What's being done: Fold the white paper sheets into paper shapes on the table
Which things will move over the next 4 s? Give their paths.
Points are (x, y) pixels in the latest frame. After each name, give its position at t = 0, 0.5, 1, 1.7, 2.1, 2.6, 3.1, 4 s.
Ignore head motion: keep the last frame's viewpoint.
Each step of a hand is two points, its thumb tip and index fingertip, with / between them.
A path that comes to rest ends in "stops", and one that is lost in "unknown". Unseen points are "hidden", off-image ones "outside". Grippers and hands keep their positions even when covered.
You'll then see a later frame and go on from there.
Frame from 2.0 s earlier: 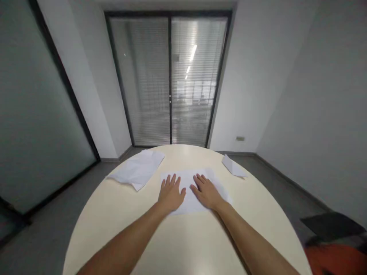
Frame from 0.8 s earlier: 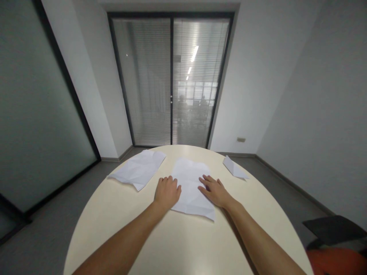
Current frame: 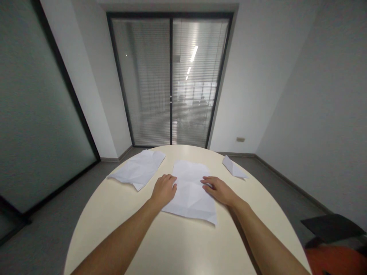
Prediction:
white paper sheet: (190, 189) (190, 187) (189, 185) (190, 178) (190, 170) (191, 189) (194, 195) (193, 196)
left hand: (175, 184)/(177, 180) (174, 180)/(176, 180) (172, 177)/(175, 177) (171, 173)/(174, 170) (171, 174)/(174, 171) (175, 184)/(177, 177) (182, 194)/(184, 180) (177, 186)/(179, 181)
right hand: (204, 186)/(201, 182) (203, 184)/(201, 185) (209, 181)/(205, 179) (211, 172)/(208, 172) (212, 176)/(212, 179) (208, 185)/(208, 194) (204, 182)/(203, 174) (207, 184)/(203, 180)

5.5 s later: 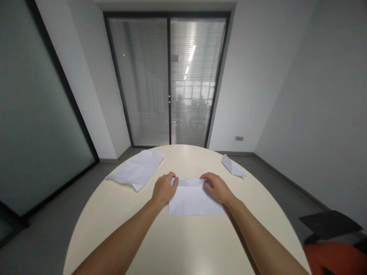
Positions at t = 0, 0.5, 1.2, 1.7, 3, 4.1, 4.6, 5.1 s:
white paper sheet: (193, 196) (195, 195) (192, 191) (189, 190) (188, 187) (192, 185) (190, 183) (190, 179)
left hand: (176, 179)/(176, 180) (191, 194)/(194, 181) (194, 202)/(199, 195) (193, 198)/(189, 181) (188, 187)/(186, 177) (189, 188)/(185, 177) (183, 183)/(183, 176) (186, 185)/(186, 179)
right hand: (207, 183)/(200, 180) (203, 180)/(199, 179) (196, 179)/(193, 176) (190, 185)/(186, 177) (188, 185)/(186, 177) (199, 181)/(204, 173) (192, 188)/(195, 176) (195, 185)/(194, 177)

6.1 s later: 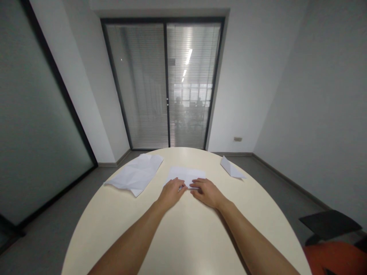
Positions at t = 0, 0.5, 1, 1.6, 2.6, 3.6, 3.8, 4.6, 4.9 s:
white paper sheet: (187, 178) (187, 177) (190, 176) (196, 176) (191, 183) (188, 181) (189, 181) (188, 179) (187, 177)
left hand: (186, 187)/(187, 187) (184, 186)/(186, 187) (184, 183)/(187, 183) (179, 177)/(178, 175) (184, 183)/(185, 184) (190, 194)/(192, 186) (190, 195)/(191, 186) (189, 190)/(189, 184) (189, 189)/(189, 187)
right hand: (193, 191)/(189, 186) (201, 187)/(195, 185) (203, 183)/(200, 180) (209, 170)/(209, 169) (197, 189)/(194, 183) (196, 189)/(192, 185) (195, 189)/(192, 184) (193, 199)/(192, 182) (197, 188)/(195, 183)

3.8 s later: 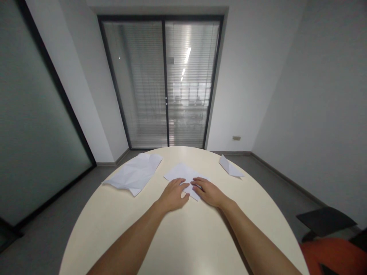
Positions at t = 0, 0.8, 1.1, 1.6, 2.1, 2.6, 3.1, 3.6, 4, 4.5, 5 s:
left hand: (188, 194)/(190, 185) (187, 189)/(187, 183) (187, 188)/(188, 186) (183, 185)/(185, 184) (182, 186)/(184, 183) (182, 186)/(186, 180) (184, 186)/(187, 186) (185, 192)/(191, 188) (190, 195)/(192, 190) (189, 195)/(193, 186) (192, 201)/(194, 186)
right hand: (194, 187)/(190, 183) (191, 198)/(190, 181) (196, 187)/(193, 182) (200, 182)/(198, 181) (200, 181)/(202, 185) (202, 180)/(203, 181) (192, 183)/(189, 175) (190, 188)/(191, 179) (197, 185)/(197, 177) (194, 185)/(191, 182) (197, 184)/(192, 182)

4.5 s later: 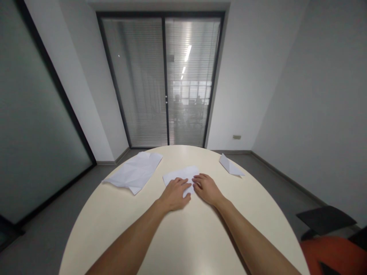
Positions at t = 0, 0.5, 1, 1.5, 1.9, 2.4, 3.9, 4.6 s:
left hand: (190, 194)/(193, 185) (192, 200)/(194, 185) (188, 186)/(188, 181) (190, 187)/(189, 182) (183, 181)/(182, 186) (179, 180)/(179, 179) (188, 191)/(186, 178) (184, 187)/(183, 177)
right hand: (195, 183)/(192, 180) (197, 182)/(192, 180) (197, 191)/(189, 183) (196, 183)/(194, 181) (196, 181)/(196, 184) (195, 186)/(195, 184) (191, 189)/(192, 177) (193, 189)/(190, 180)

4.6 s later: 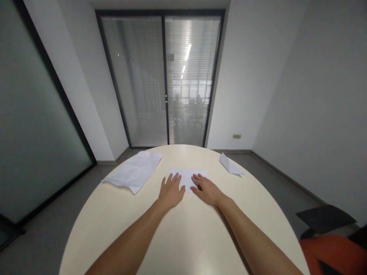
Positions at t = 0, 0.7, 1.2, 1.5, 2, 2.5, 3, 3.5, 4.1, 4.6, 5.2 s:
white paper sheet: (188, 180) (189, 180) (191, 185) (191, 186) (191, 186) (191, 188) (190, 187) (189, 188) (188, 183) stops
left hand: (184, 186)/(182, 176) (187, 189)/(184, 179) (186, 189)/(185, 185) (182, 189)/(185, 185) (182, 190)/(184, 175) (182, 189)/(187, 177) (182, 189)/(187, 185) (183, 188)/(187, 186) (186, 187)/(189, 183) (188, 190)/(190, 185) (188, 188)/(188, 180)
right hand: (192, 188)/(190, 179) (192, 189)/(193, 177) (199, 181)/(197, 179) (199, 183)/(197, 171) (199, 184)/(195, 174) (199, 184)/(193, 181) (197, 185)/(192, 181) (191, 184)/(189, 183) (187, 187)/(189, 177) (188, 185)/(187, 176) (191, 185)/(192, 177)

